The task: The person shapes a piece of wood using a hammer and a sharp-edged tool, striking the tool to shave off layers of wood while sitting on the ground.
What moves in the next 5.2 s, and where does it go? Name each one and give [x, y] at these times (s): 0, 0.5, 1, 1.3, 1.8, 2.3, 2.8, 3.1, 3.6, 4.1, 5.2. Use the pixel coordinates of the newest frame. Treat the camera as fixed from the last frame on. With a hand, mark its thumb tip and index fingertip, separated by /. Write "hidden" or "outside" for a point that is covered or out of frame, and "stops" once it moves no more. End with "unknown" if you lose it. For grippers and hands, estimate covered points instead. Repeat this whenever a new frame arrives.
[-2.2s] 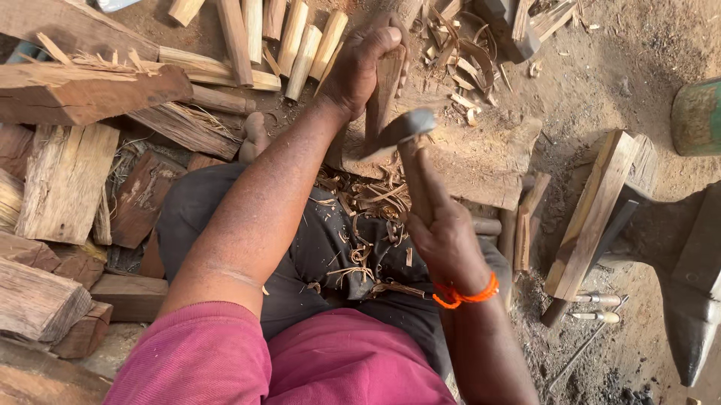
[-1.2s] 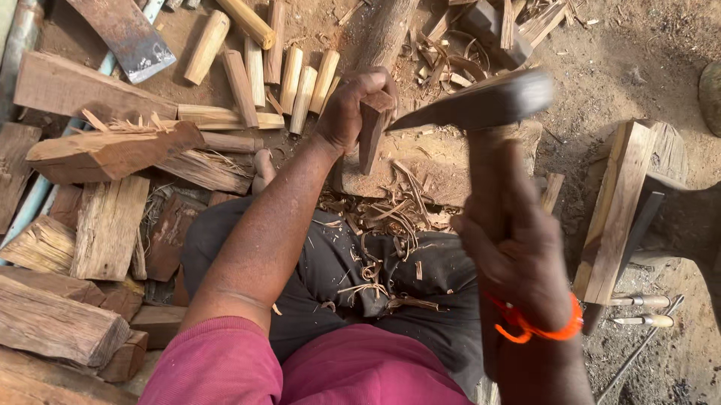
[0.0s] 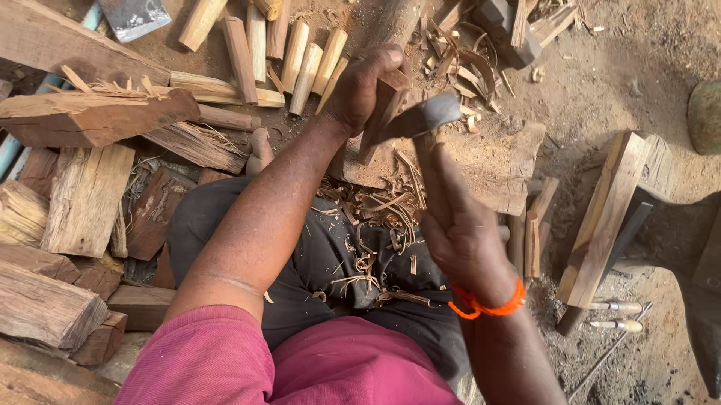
hand adze with steel head and wooden handle: [429, 155] [407, 165] [401, 169] [451, 165] [427, 158] [432, 152] [465, 145] [434, 148] [418, 155] [402, 165] [546, 151]
short reddish-brown wooden stick: [383, 113] [374, 111] [371, 108] [370, 107] [375, 109] [373, 119] [377, 114] [373, 120] [372, 115] [363, 110] [376, 116]
left hand: [391, 58]/[402, 77] [380, 56]/[393, 73] [373, 49]/[390, 66] [370, 46]/[387, 58] [382, 47]/[392, 75] [384, 62]/[388, 84] [387, 64]/[389, 85] [385, 67]/[386, 86] [380, 61]/[382, 77] [368, 53]/[378, 70] [390, 66]/[392, 84]
right hand: [429, 211]/[461, 140] [410, 220]/[420, 153] [405, 219]/[416, 155] [429, 222]/[461, 155] [421, 217]/[443, 149] [429, 208]/[455, 130] [438, 209]/[483, 131] [430, 215]/[453, 142] [423, 218]/[436, 148] [409, 218]/[421, 153] [480, 218]/[554, 139]

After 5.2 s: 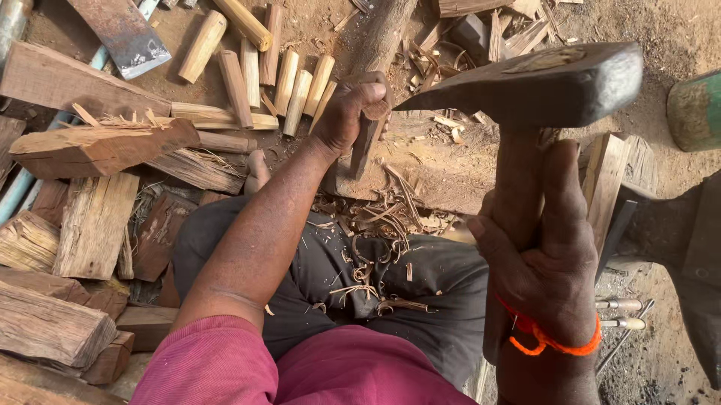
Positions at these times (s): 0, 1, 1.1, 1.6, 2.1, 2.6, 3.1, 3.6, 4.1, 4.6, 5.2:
hand adze with steel head and wooden handle: [523, 163] [504, 161] [426, 161] [401, 171] [397, 182] [408, 181] [420, 162] [407, 169] [402, 176] [404, 187] [522, 156]
short reddish-brown wooden stick: [367, 137] [367, 139] [366, 134] [363, 129] [363, 131] [362, 130] [364, 140] [366, 130] [366, 127] [357, 117] [361, 135]
left hand: [377, 91]/[381, 107] [379, 89]/[382, 105] [376, 87]/[380, 101] [368, 82]/[376, 98] [374, 82]/[375, 97] [370, 78]/[377, 73] [378, 99]/[378, 105] [376, 90]/[376, 97] [377, 79]/[376, 85] [346, 55]/[363, 73] [372, 92]/[379, 99]
right hand: [468, 228]/[528, 152] [456, 227]/[511, 151] [431, 219]/[452, 147] [408, 224]/[418, 161] [404, 233]/[413, 170] [402, 231]/[418, 169] [437, 220]/[448, 150] [413, 221]/[419, 154] [411, 220]/[417, 158] [402, 233]/[414, 174] [461, 221]/[531, 146]

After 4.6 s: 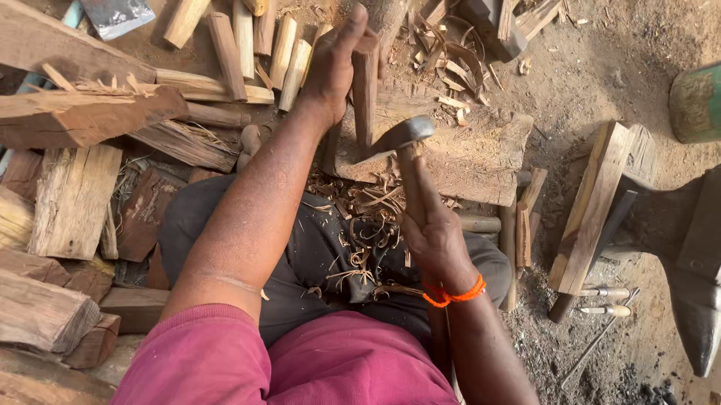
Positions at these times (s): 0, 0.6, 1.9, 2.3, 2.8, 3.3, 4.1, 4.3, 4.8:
hand adze with steel head and wooden handle: [410, 169] [547, 142] [450, 135] [420, 146] [427, 158] [408, 165] [568, 153] [429, 137] [408, 156]
short reddish-brown wooden stick: [364, 92] [368, 111] [370, 103] [371, 102] [366, 104] [364, 106] [369, 117] [368, 113] [369, 109]
left hand: [356, 22]/[373, 43] [383, 64]/[390, 73] [381, 52]/[388, 60] [379, 49]/[389, 58] [370, 44]/[378, 52] [372, 40]/[385, 63] [381, 64]/[388, 82] [383, 61]/[388, 80] [381, 52]/[385, 70]
right hand: [405, 217]/[422, 156] [474, 208]/[560, 132] [439, 200]/[474, 124] [410, 204]/[434, 132] [414, 213]/[439, 143] [401, 217]/[425, 155] [480, 211]/[584, 135] [435, 200]/[466, 118] [412, 207]/[421, 139]

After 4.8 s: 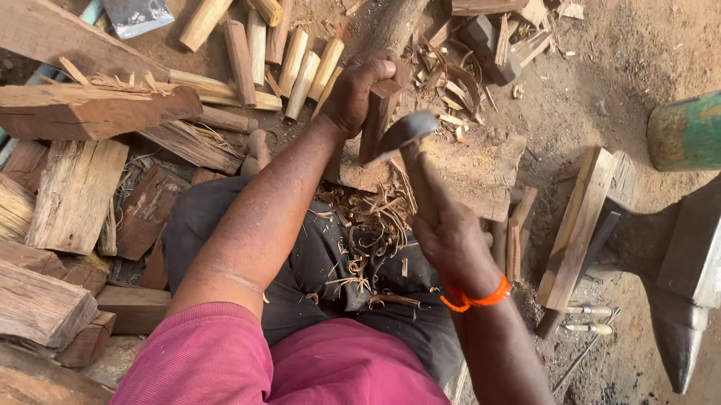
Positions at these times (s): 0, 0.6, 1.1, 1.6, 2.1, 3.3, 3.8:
hand adze with steel head and wooden handle: [416, 166] [417, 165] [432, 151] [439, 157] [468, 157] [471, 153] [457, 177]
short reddish-brown wooden stick: [377, 119] [372, 115] [371, 111] [372, 113] [377, 119] [374, 118] [371, 101]
left hand: [392, 67]/[394, 83] [381, 59]/[388, 75] [378, 57]/[384, 72] [379, 59]/[388, 75] [388, 70]/[398, 81] [388, 68]/[380, 83] [374, 34]/[380, 54]
right hand: [416, 217]/[430, 151] [413, 216]/[434, 154] [426, 212]/[453, 145] [430, 214]/[459, 151] [445, 222]/[484, 155] [448, 220]/[487, 152] [439, 227]/[470, 173]

